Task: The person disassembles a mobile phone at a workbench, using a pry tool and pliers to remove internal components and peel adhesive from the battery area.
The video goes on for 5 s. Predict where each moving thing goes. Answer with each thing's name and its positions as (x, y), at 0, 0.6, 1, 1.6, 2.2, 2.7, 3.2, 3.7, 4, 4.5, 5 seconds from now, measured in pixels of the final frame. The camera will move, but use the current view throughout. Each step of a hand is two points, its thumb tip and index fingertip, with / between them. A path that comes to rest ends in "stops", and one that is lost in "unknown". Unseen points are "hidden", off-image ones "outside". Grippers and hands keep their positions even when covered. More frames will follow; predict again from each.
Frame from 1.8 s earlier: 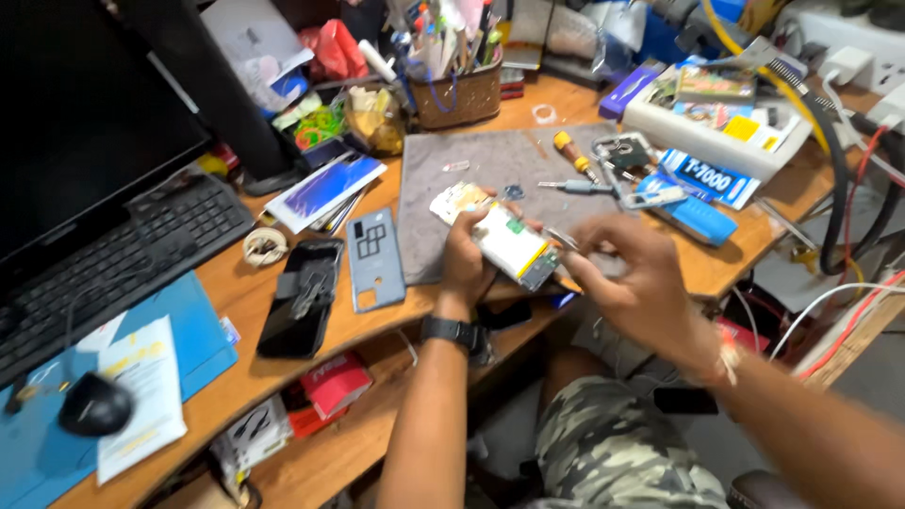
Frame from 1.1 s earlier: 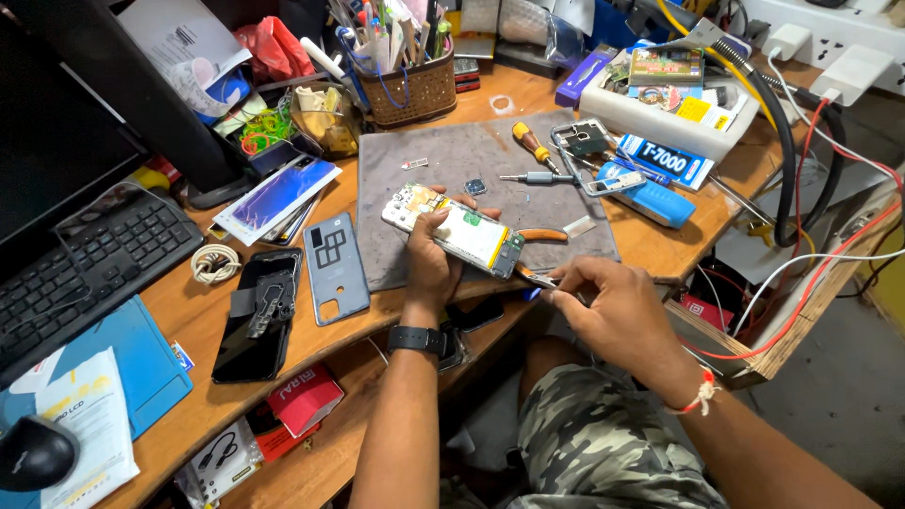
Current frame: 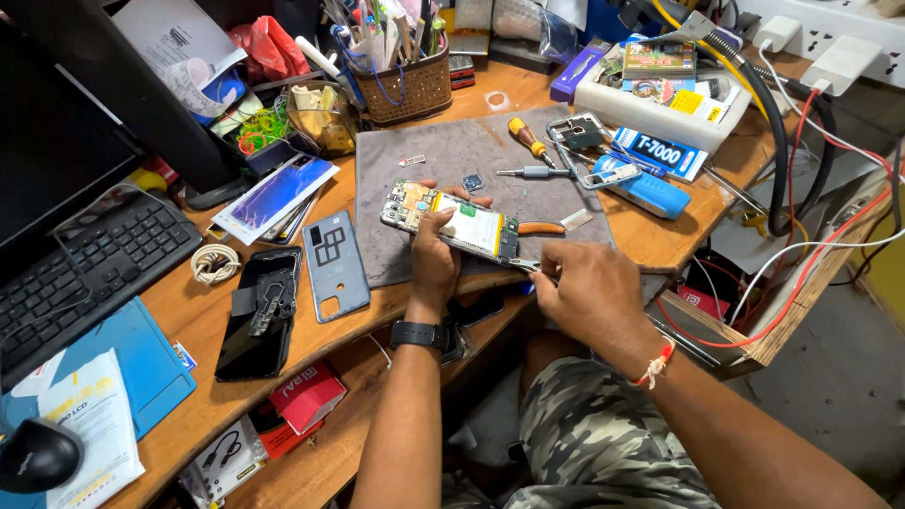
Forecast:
small silver metal nipper pliers: (529, 266) (509, 281) (490, 294) (486, 210) (566, 224) (570, 212) stops
left hand: (443, 212)/(436, 182) (430, 206)/(439, 186) (429, 203)/(457, 191) (418, 198)/(452, 188) (411, 196)/(441, 186) (418, 198)/(440, 186) (435, 197)/(466, 196) (428, 195)/(453, 186) (429, 198)/(449, 187) stops
right hand: (532, 275)/(549, 274) (519, 296)/(528, 287) (511, 313)/(506, 300) (498, 229)/(503, 213) (542, 227)/(545, 216) (492, 275)/(501, 271) (486, 300)/(467, 290) (511, 276)/(512, 268) (505, 272)/(511, 267) (506, 272)/(517, 272) (502, 279)/(506, 269)

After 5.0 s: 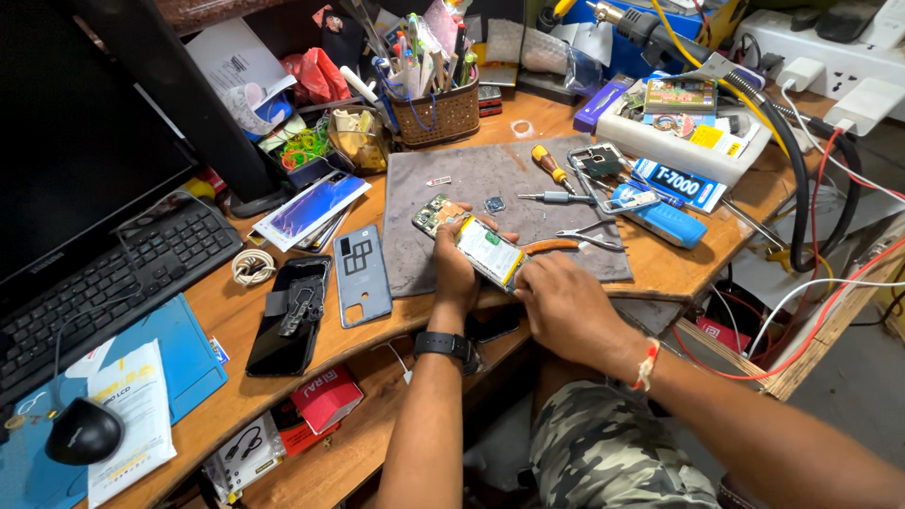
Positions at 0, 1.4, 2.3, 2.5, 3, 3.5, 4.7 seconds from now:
left hand: (455, 223)/(470, 207) (457, 220)/(474, 209) (457, 214)/(490, 214) (453, 213)/(483, 210) (460, 215)/(481, 211) (462, 215)/(484, 212) (455, 217)/(475, 213)
right hand: (520, 296)/(524, 286) (512, 297)/(521, 291) (491, 304)/(478, 294) (501, 293)/(504, 286) (513, 298)/(517, 293) (512, 303)/(515, 298) (508, 293)/(520, 290)

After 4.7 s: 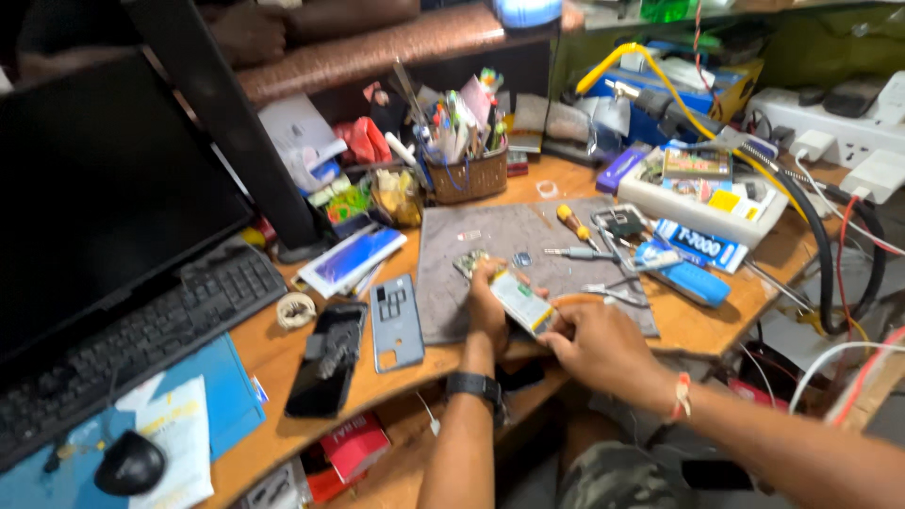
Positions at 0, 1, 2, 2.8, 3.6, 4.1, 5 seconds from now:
right hand: (543, 341)/(554, 339) (553, 345)/(560, 344) (552, 342)/(551, 340) (551, 339)/(559, 346) (558, 355)/(560, 350) stops

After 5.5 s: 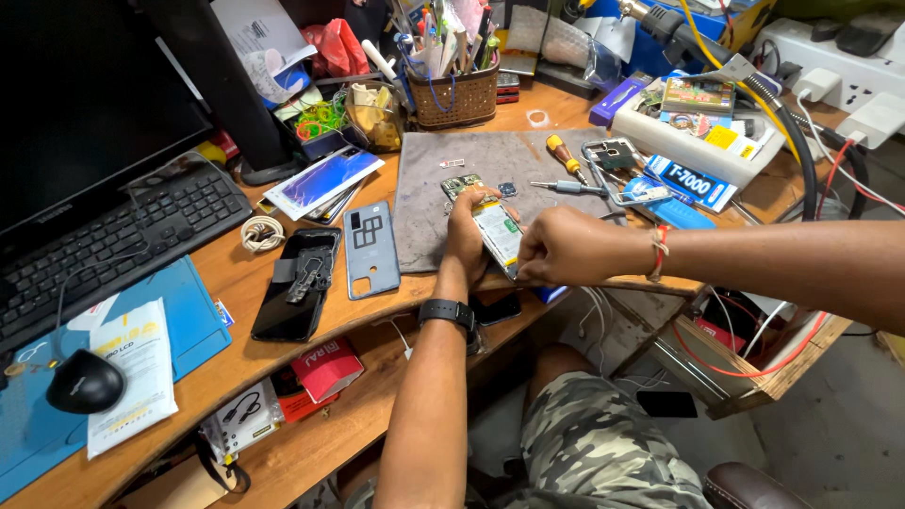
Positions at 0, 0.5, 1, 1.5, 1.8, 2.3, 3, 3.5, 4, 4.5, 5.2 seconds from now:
right hand: (527, 276)/(532, 275) (520, 277)/(528, 278) (522, 275)/(528, 275) (530, 285)/(526, 276) (524, 279)/(524, 275) (524, 278)/(528, 273) (523, 275)/(529, 273) (540, 287)/(528, 275) (524, 278)/(531, 275) (529, 274)/(524, 270) (667, 106)/(667, 101)

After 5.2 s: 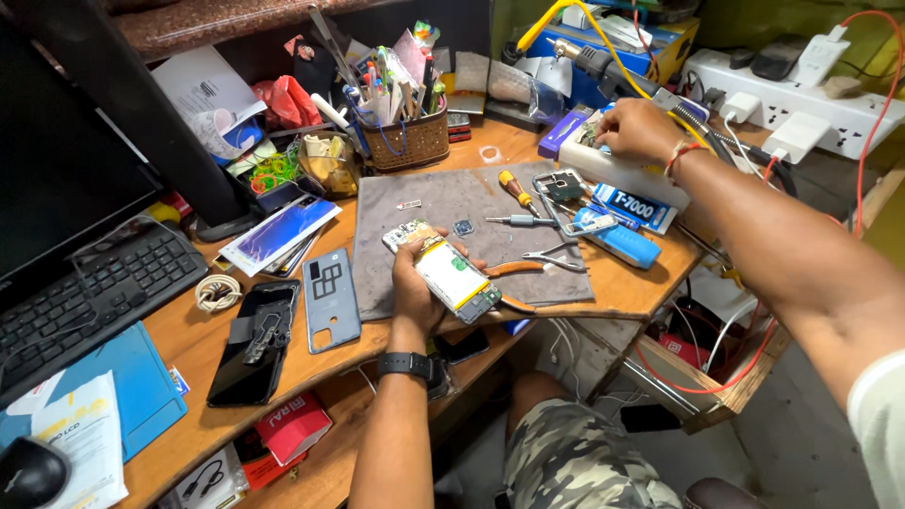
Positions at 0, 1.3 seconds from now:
right hand: (602, 141)/(602, 137) (599, 163)/(598, 161)

